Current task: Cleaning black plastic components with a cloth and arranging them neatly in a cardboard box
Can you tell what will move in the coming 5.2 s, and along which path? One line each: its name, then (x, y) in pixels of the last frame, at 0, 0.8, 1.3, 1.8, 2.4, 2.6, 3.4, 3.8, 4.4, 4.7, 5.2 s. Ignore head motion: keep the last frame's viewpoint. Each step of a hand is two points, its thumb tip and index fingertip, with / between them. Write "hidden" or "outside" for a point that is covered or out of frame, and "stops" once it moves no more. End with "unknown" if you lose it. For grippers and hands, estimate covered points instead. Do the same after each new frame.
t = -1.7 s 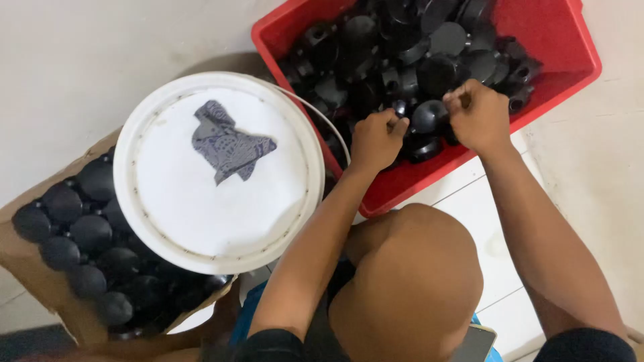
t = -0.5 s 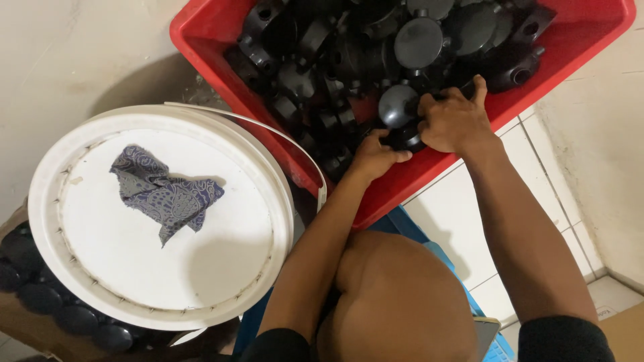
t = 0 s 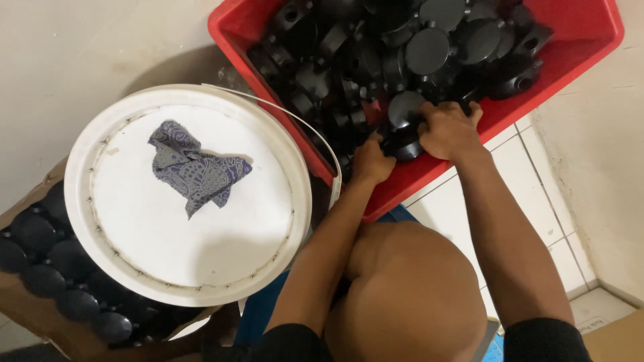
patterned grey-blue cloth: (196, 171) (196, 171) (187, 171) (179, 171) (126, 233) (128, 196) (125, 219) (145, 214) (91, 252) (134, 223) (129, 212)
round black plastic component: (406, 112) (370, 140) (74, 327) (23, 326) (46, 318) (6, 354) (19, 338) (36, 319) (6, 342) (23, 349) (18, 342)
left hand: (391, 155)/(379, 136) (405, 135)/(355, 90) (205, 242)/(107, 183) (157, 255)/(66, 222) (162, 244)/(83, 211) (163, 256)/(33, 231) (177, 254)/(48, 219) (178, 257)/(58, 210) (166, 263)/(49, 216) (158, 257)/(46, 218) (170, 260)/(51, 217)
right hand: (421, 129)/(422, 119) (403, 94)/(408, 82) (212, 182)/(181, 166) (185, 193)/(167, 154) (140, 255)/(133, 248) (132, 213)/(133, 204) outside outside (115, 264)/(78, 255) (154, 238)/(132, 235) (155, 229)/(137, 216)

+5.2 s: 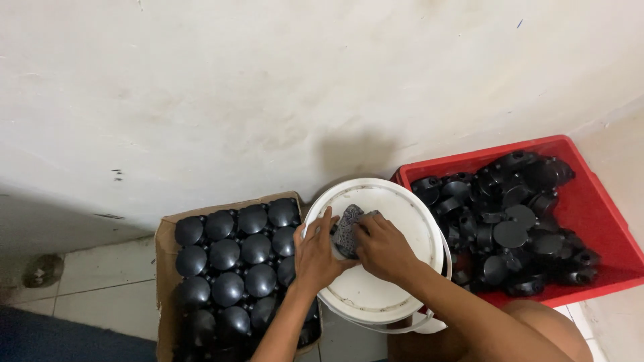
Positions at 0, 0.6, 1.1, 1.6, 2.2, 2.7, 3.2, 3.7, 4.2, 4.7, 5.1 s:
patterned grey-blue cloth: (348, 228) (354, 227) (351, 227) (342, 229) (359, 241) (339, 227) (343, 224) (343, 218) (355, 217) (380, 212) (377, 240)
left hand: (359, 264)/(330, 209) (358, 262)/(329, 209) (355, 263)/(329, 210) (353, 257)/(327, 210) (351, 259)/(326, 208) (353, 261)/(323, 207) (356, 267)/(324, 209) (355, 265)/(332, 215) (354, 264)/(337, 217) (353, 262)/(346, 223) (350, 269)/(348, 227)
right hand: (360, 242)/(355, 231) (358, 237)/(358, 235) (355, 233)/(356, 228) (342, 247)/(340, 241) (357, 257)/(357, 250) (344, 236)/(344, 226) (341, 234)/(345, 228) (345, 226)/(348, 231) (354, 221)/(360, 224) (390, 216)/(389, 215) (372, 229)/(378, 238)

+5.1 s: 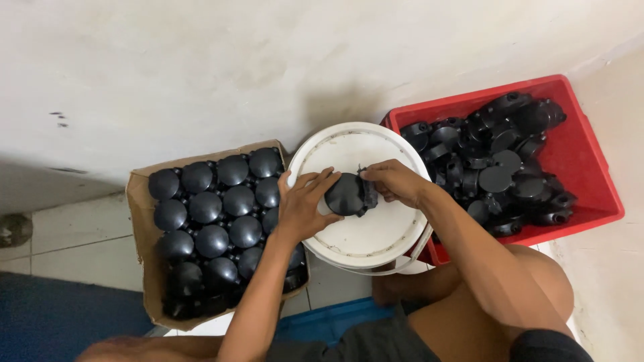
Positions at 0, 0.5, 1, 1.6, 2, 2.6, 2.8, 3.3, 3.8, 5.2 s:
patterned grey-blue cloth: (368, 188) (359, 174) (360, 179) (370, 185) (372, 191) (397, 173) (392, 172) (372, 190) (367, 188) (332, 187)
round black plastic component: (346, 194) (344, 194) (343, 196) (341, 185) (337, 185) (337, 184) (336, 184) (336, 185) (335, 184) (339, 196)
left hand: (340, 218)/(338, 175) (344, 218)/(335, 173) (344, 219)/(339, 173) (350, 209)/(331, 166) (348, 206)/(325, 164) (347, 205)/(324, 164) (348, 206)/(325, 165) (350, 206)/(323, 165) (348, 211)/(326, 166) (332, 208)/(311, 160)
right hand: (363, 177)/(370, 186) (361, 173)/(359, 180) (363, 182)/(364, 195) (378, 187)/(374, 190) (363, 181)/(369, 179) (380, 168)/(389, 163) (388, 165)/(392, 157) (365, 184)/(367, 186) (357, 191)/(363, 197) (323, 233)/(327, 198)

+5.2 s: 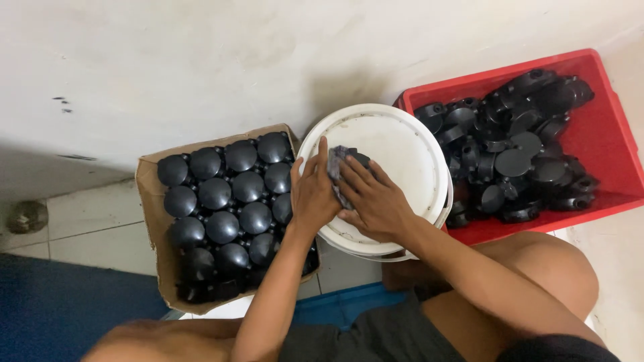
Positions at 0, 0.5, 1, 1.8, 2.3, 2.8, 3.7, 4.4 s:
patterned grey-blue cloth: (342, 168) (348, 158) (363, 151) (357, 160) (370, 147) (378, 147) (380, 178) (384, 182)
round black plastic component: (349, 177) (346, 175) (351, 173) (354, 175) (355, 174) (356, 174) (355, 168) (352, 163)
left hand: (342, 189)/(321, 139) (356, 194)/(336, 143) (360, 193)/(352, 163) (356, 190)/(345, 165) (363, 191)/(347, 163) (361, 195)/(348, 163) (365, 193)/(338, 166) (366, 184)/(339, 149)
right hand: (333, 215)/(337, 180) (339, 195)/(342, 159) (352, 179)/(361, 148) (345, 194)/(349, 158) (361, 156)/(368, 150) (368, 156)/(373, 160) (372, 181)/(376, 190) (394, 168)/(385, 179)

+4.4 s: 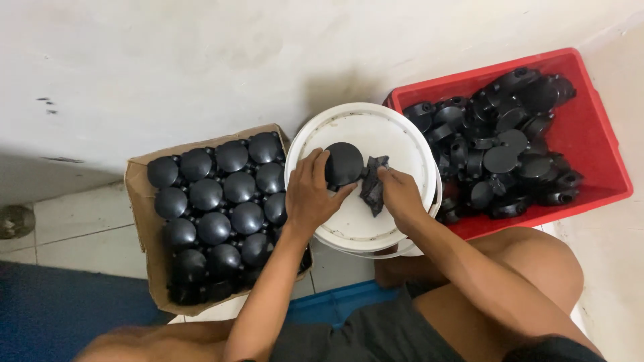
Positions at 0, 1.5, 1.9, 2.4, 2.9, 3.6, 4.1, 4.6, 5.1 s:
patterned grey-blue cloth: (374, 183) (380, 171) (344, 180) (343, 166) (353, 164) (359, 161) (344, 160) stops
round black plastic component: (342, 164) (345, 168) (341, 170) (339, 173) (336, 177) (335, 170) (338, 177) (333, 175) (333, 174)
left hand: (356, 184)/(328, 151) (345, 181)/(330, 155) (336, 181)/(326, 158) (338, 184)/(324, 164) (342, 181)/(330, 161) (341, 184)/(328, 154) (347, 191)/(328, 152) (342, 189)/(324, 157) (337, 189)/(323, 158)
right hand: (383, 169)/(375, 179) (362, 170)/(371, 182) (333, 202)/(329, 175) (330, 201)/(334, 162) (348, 186)/(347, 175) (357, 164)/(358, 167) (333, 197)/(335, 159) (327, 189)/(334, 152) (331, 191)/(333, 156)

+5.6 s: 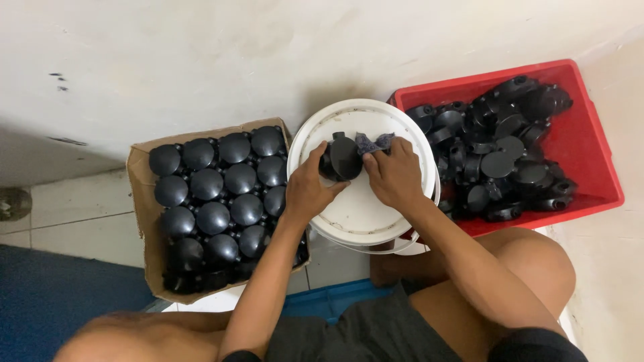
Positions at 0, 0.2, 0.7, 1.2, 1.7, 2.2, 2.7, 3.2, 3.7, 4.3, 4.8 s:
patterned grey-blue cloth: (373, 144) (383, 143) stops
round black plastic component: (342, 158) (344, 159) (327, 164) (262, 172) (186, 220) (159, 257) (162, 258) (164, 256) (160, 253) (154, 249) (155, 251)
left hand: (348, 183)/(326, 141) (348, 184)/(326, 142) (332, 183)/(316, 148) (280, 192)/(249, 163) (199, 236)/(170, 227) (176, 265)/(170, 268) (175, 263)/(165, 264) (172, 264)/(163, 259) (159, 262)/(160, 256) (147, 254)/(168, 245) (166, 248)/(162, 246)
right hand: (366, 157)/(374, 159) (372, 153)/(379, 151) (318, 187)/(329, 139) (269, 170)/(270, 148) (190, 212)/(196, 203) (150, 249)/(158, 241) (157, 249)/(158, 240) (161, 252)/(156, 245) (168, 250)/(169, 244) (164, 240)/(158, 232) (170, 236)/(168, 225)

